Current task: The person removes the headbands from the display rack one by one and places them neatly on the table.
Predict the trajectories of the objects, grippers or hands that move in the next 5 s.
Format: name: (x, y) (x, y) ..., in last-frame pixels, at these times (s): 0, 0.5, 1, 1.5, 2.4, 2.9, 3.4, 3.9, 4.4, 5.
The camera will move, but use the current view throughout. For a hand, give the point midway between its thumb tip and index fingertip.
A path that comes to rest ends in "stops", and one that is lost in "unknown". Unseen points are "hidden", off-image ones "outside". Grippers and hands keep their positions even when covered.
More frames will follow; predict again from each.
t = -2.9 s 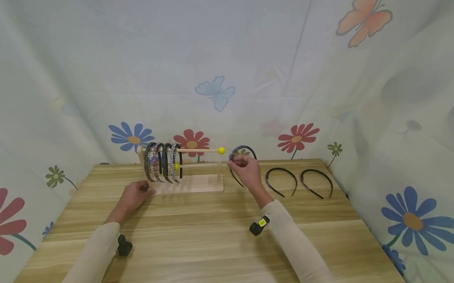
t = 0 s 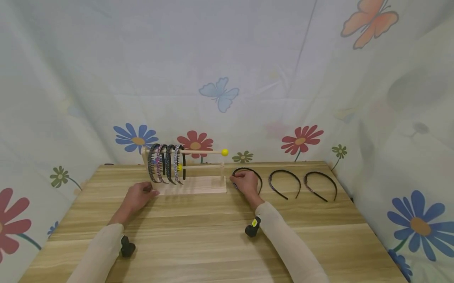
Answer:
right hand: (228, 176) (229, 177) (231, 168) (233, 161) (213, 161) (197, 164) (182, 164) (174, 166) stops

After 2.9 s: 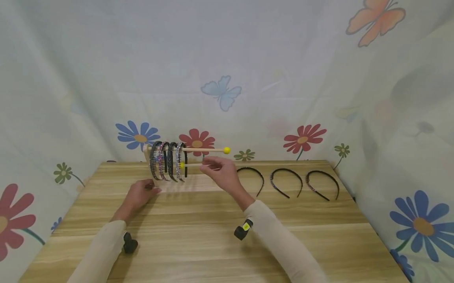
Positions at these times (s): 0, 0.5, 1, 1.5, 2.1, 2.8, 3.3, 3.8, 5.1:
black headband with silver beads: (182, 160) (182, 160) (182, 160) (180, 159) (181, 159) (189, 153) (195, 147) (203, 144) (235, 143)
right hand: (198, 163) (184, 162) (176, 164) (174, 165) (177, 165) (184, 160) (190, 156) (197, 154) (226, 151)

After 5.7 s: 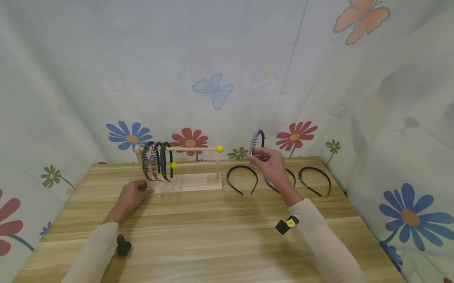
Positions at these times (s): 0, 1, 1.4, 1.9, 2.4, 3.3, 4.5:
black headband with silver beads: (258, 148) (297, 170) (312, 181) (326, 194) (334, 204) (337, 214) (337, 216)
right hand: (244, 154) (279, 170) (292, 179) (303, 188) (309, 198) (312, 205) (314, 201)

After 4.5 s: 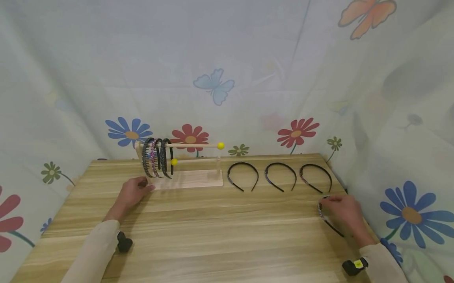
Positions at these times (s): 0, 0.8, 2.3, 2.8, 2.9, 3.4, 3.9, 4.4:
right hand: (315, 199) (288, 171) (202, 159) (183, 156) (179, 156) (164, 156) (160, 160) (159, 162)

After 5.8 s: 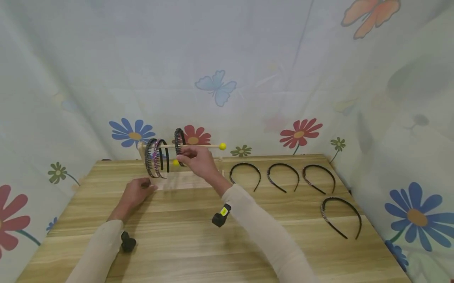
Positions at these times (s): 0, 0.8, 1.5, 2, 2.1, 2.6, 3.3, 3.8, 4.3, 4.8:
black headband with dark beads: (180, 147) (192, 144) (206, 138) (216, 136) (218, 136) (231, 138) (249, 146) (265, 156) (276, 172) (285, 185)
right hand: (175, 155) (187, 152) (200, 145) (208, 143) (210, 143) (220, 145) (233, 150) (247, 157) (257, 169) (264, 182)

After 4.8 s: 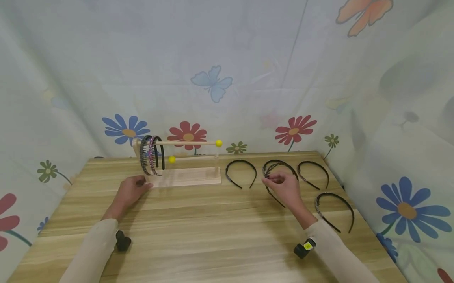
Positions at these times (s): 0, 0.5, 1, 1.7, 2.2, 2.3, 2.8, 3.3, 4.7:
black headband with dark beads: (281, 182) (289, 193) (292, 200) (293, 206) stops
right hand: (260, 178) (266, 188) (270, 194) (269, 199) (269, 200) (269, 200) (270, 200) (268, 191) (208, 163)

